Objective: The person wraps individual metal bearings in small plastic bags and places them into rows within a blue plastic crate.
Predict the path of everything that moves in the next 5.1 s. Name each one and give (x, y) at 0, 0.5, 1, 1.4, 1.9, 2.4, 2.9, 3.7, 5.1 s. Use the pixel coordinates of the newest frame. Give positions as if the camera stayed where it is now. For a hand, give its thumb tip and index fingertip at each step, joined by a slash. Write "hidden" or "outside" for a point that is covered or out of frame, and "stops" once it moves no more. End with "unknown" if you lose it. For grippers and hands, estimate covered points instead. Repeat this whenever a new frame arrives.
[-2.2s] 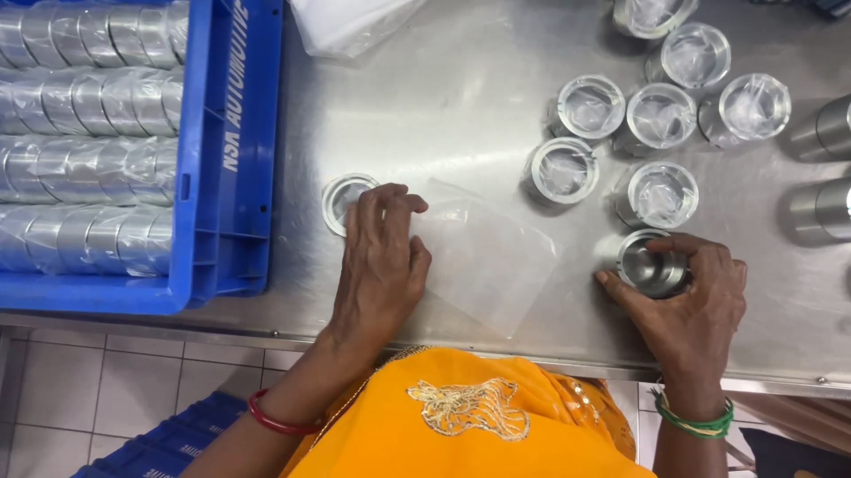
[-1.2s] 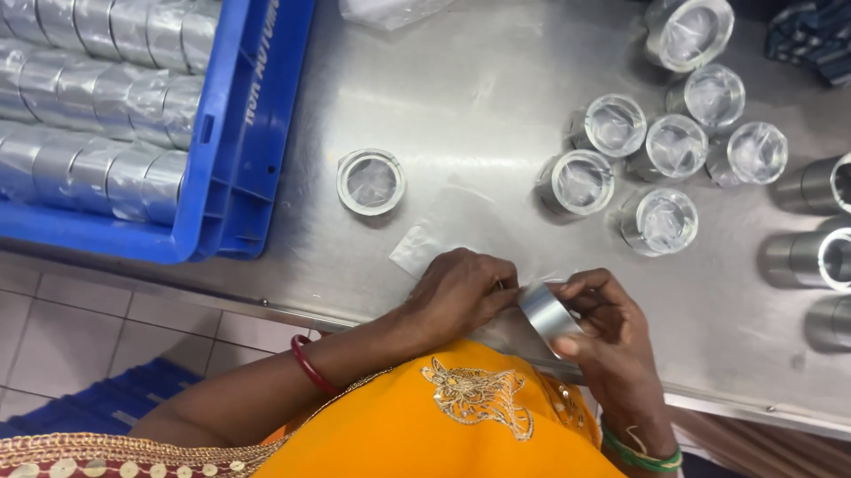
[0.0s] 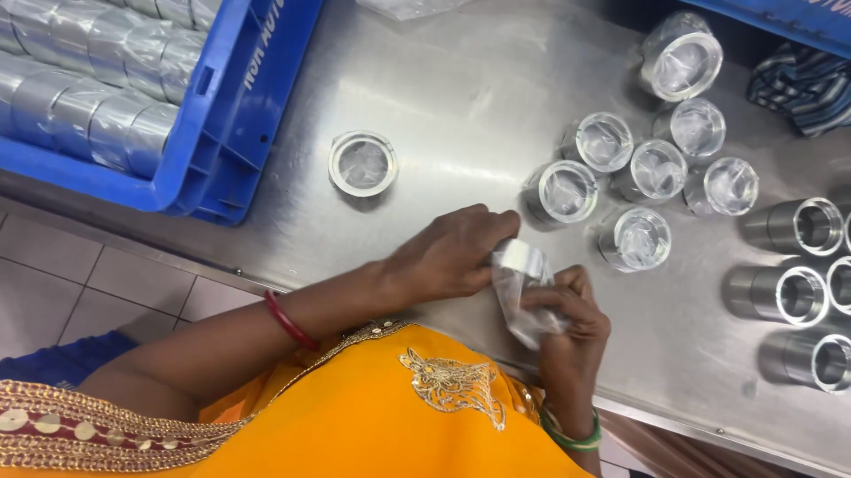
metal bearing: (521, 260) (532, 267) (648, 234) (632, 224) (608, 237) (594, 207) (524, 213) (511, 227) outside
small clear plastic bag: (521, 289) (532, 267) (648, 234) (632, 224) (607, 238) (593, 207) (525, 214) (513, 227) outside
wrapped metal bearing: (362, 163) (362, 163) (383, 174) (561, 194) (591, 202) (497, 196) (486, 212) (458, 221) outside
wrapped metal bearing: (565, 191) (565, 191) (565, 191) (577, 200) (591, 210) (522, 204) (498, 215) (478, 223) outside
wrapped metal bearing: (638, 239) (638, 239) (638, 239) (613, 224) (590, 240) (561, 208) (510, 214) (494, 224) outside
left hand: (501, 278)/(506, 239) (513, 284)/(504, 235) (395, 210)/(374, 145) (541, 236)/(554, 160) (572, 221)/(621, 173) (515, 238)/(520, 181) (509, 259)/(525, 175) (464, 279)/(488, 183) outside
right hand: (524, 305)/(524, 300) (500, 282)/(544, 248) (661, 205)/(676, 192) (590, 234)/(636, 195) (570, 260)/(600, 220) (554, 224)/(567, 193) (562, 148)/(510, 131) (471, 271)/(502, 184) outside

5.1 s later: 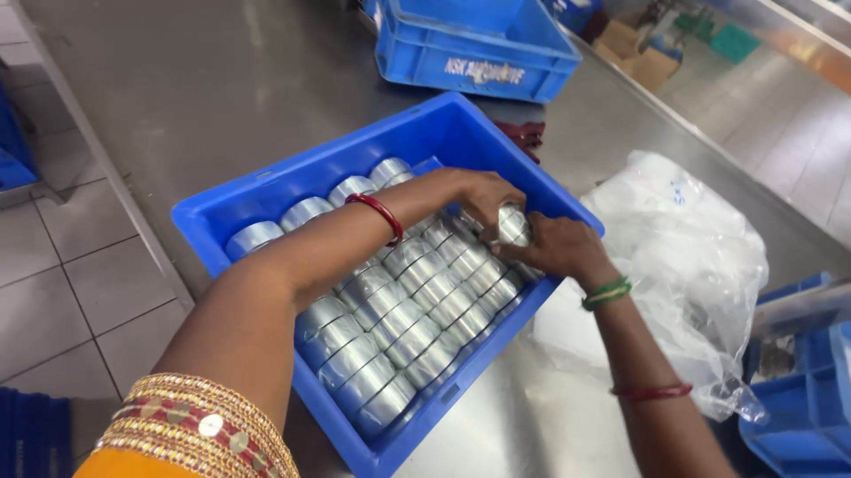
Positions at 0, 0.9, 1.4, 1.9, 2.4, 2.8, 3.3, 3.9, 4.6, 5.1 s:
wrapped metal bearing: hidden outside outside outside outside outside outside (551, 438) (453, 201) (468, 224)
wrapped metal bearing: outside outside outside outside outside outside outside (549, 406) (453, 179) hidden
wrapped metal bearing: outside outside outside outside outside outside outside (555, 424) (454, 193) (466, 216)
wrapped metal bearing: outside outside outside outside outside outside outside (557, 413) (457, 185) (465, 208)
wrapped metal bearing: (764, 450) (764, 450) (764, 450) (769, 469) outside outside outside (540, 397) hidden hidden
left hand: (482, 238)/(523, 213) (530, 227)/(551, 195) outside outside outside outside outside (518, 395)/(540, 365) (450, 169)/(478, 155) (458, 220)/(476, 187)
right hand: (499, 254)/(534, 230) (709, 475)/(719, 470) outside outside outside outside outside (524, 445)/(571, 388) (430, 210)/(463, 174) (452, 220)/(481, 194)

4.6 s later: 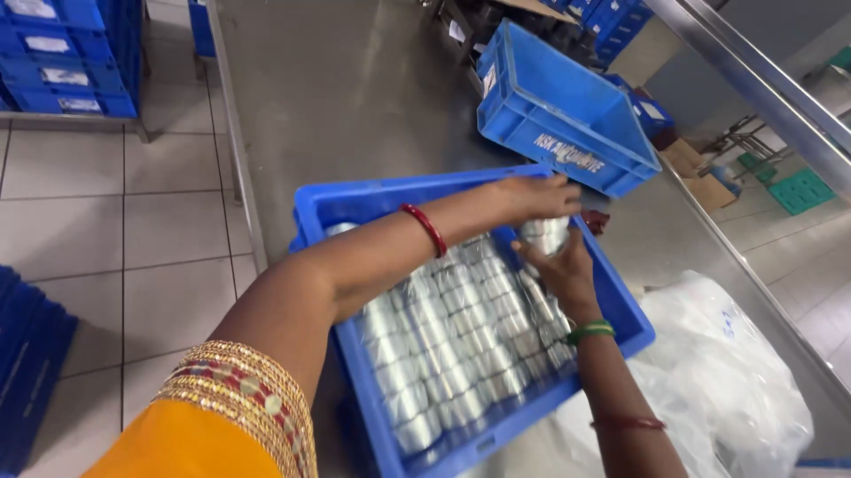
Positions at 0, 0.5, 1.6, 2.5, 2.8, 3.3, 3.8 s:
wrapped metal bearing: (548, 244) (543, 273) hidden hidden hidden hidden hidden
wrapped metal bearing: (545, 238) (546, 263) hidden hidden hidden hidden hidden
wrapped metal bearing: (543, 232) (540, 256) hidden hidden hidden hidden hidden
wrapped metal bearing: hidden hidden outside (598, 309) (594, 296) (589, 303) (599, 301)
left hand: (539, 216)/(571, 210) (530, 266)/(554, 240) (556, 286)/(579, 288) (522, 243)/(538, 239) (543, 260)/(567, 260) (549, 266)/(562, 255) (537, 250)/(536, 234)
right hand: (516, 247)/(556, 223) (529, 263)/(559, 249) outside (607, 314)/(608, 288) (615, 295)/(611, 297) (602, 304)/(598, 299) (639, 338)/(628, 324)

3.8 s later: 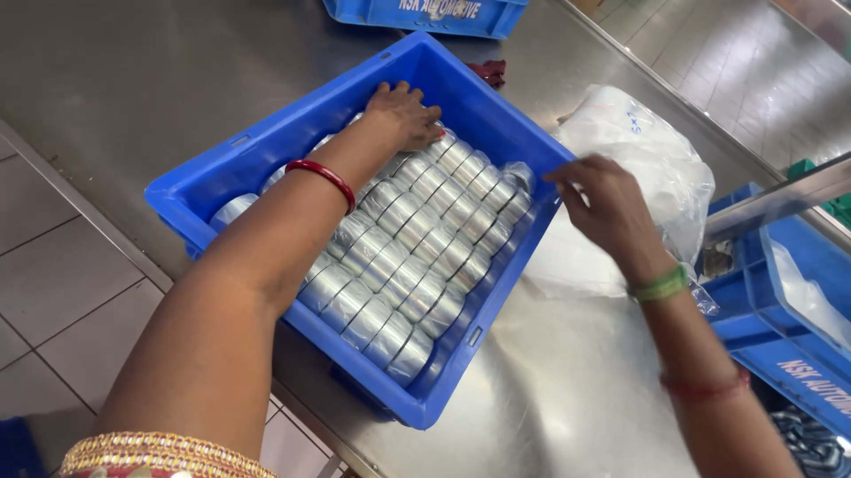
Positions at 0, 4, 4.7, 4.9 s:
large clear plastic bag: (592, 252) (592, 252) (640, 150) (633, 157)
left hand: (442, 134)/(436, 116) (389, 87)/(383, 57) (381, 94)/(386, 45) (380, 91)/(377, 57)
right hand: (562, 186)/(548, 177) (702, 275)/(683, 266) (639, 229)/(660, 212) (644, 226)/(677, 213)

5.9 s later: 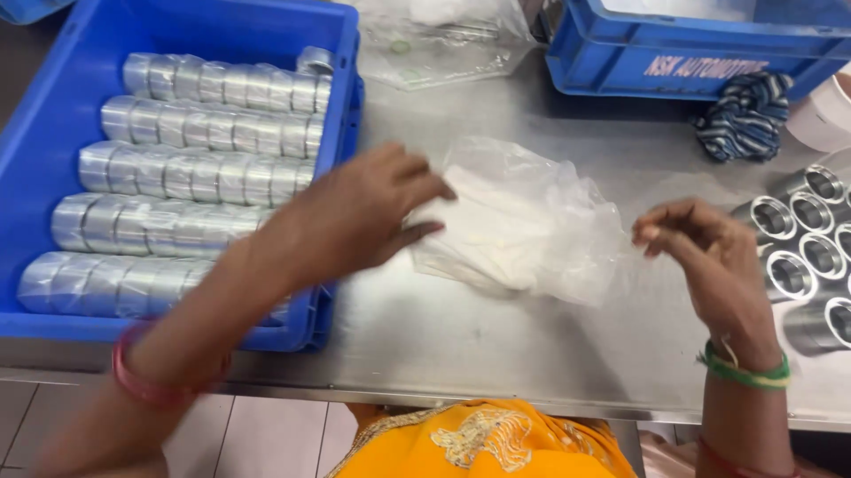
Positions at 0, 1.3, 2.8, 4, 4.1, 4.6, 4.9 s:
large clear plastic bag: (521, 223) (564, 245) (583, 269) (568, 269) (561, 275) (580, 311) (598, 309)
stack of small plastic bags: (489, 232) (524, 254) (613, 288) (596, 290) (573, 314) (546, 344) (550, 349)
left hand: (445, 237)/(453, 202) (528, 197)/(493, 169) (505, 189)/(518, 199) (488, 192)/(501, 194) (494, 193)/(509, 195) (542, 212)/(558, 219) (572, 213)/(584, 229)
right hand: (647, 230)/(645, 225) (579, 266)/(568, 222) (688, 286)/(684, 273) (655, 290)/(645, 276) (633, 301)/(616, 287) (587, 313)/(564, 292) (612, 304)/(590, 284)

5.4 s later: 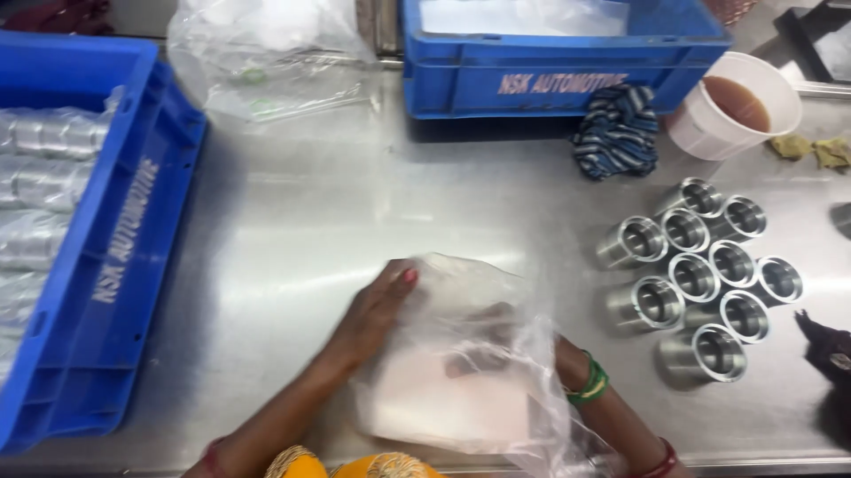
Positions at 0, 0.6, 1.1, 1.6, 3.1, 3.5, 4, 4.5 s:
large clear plastic bag: (463, 358) (452, 368) (467, 346) (562, 357) outside (528, 100) stops
stack of small plastic bags: (449, 396) (419, 416) (416, 377) (508, 333) (495, 403) (515, 378) (501, 378) (475, 298)
left hand: (411, 275)/(423, 280) (378, 325)/(405, 323) (375, 297)/(399, 282) (405, 256)/(409, 262) (543, 87)/(521, 61) (558, 145)/(544, 111) (478, 352)/(474, 320) (431, 303)/(425, 271)
right hand: (522, 405)/(515, 383) (546, 406)/(539, 388) (553, 413)/(545, 396) (536, 360)/(524, 346) (508, 382)/(505, 366) (525, 360)/(529, 343) (508, 363)/(507, 335) (537, 322)/(514, 305)

